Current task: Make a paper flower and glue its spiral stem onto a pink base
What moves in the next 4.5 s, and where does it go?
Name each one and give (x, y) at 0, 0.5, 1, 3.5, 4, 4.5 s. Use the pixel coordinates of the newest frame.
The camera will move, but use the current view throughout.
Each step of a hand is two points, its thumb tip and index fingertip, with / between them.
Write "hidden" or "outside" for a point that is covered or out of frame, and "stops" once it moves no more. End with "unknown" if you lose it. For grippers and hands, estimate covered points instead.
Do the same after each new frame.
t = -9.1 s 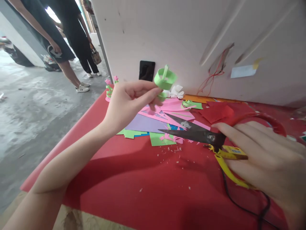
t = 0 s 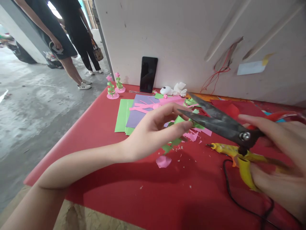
pink paper flower with green spiral stem: (175, 139) (175, 141) (174, 130) (175, 132) (177, 135) (189, 138)
large scissors with yellow and red handles: (245, 136) (239, 134) (242, 136) hidden hidden hidden
left hand: (194, 122)/(187, 123) (196, 129)/(189, 129) (193, 128)/(191, 130) (183, 124)/(181, 127) (190, 123)/(183, 130) (183, 107)/(193, 97)

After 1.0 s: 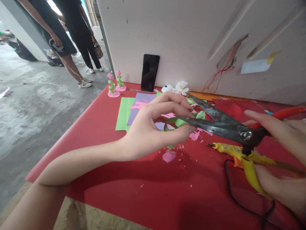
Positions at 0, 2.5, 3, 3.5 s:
pink paper flower with green spiral stem: (177, 129) (178, 131) (179, 134) (193, 137)
left hand: (196, 127)/(194, 129) (186, 122)/(184, 126) (194, 122)/(186, 128) (186, 105)/(198, 95)

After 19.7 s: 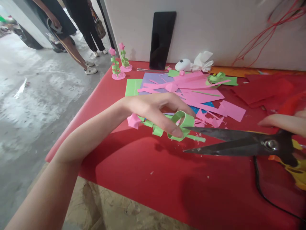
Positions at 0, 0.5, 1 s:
pink paper flower with green spiral stem: (165, 127) (169, 132) (200, 116)
left hand: (177, 138)/(175, 137) (176, 147)/(180, 145) (217, 128)/(209, 123)

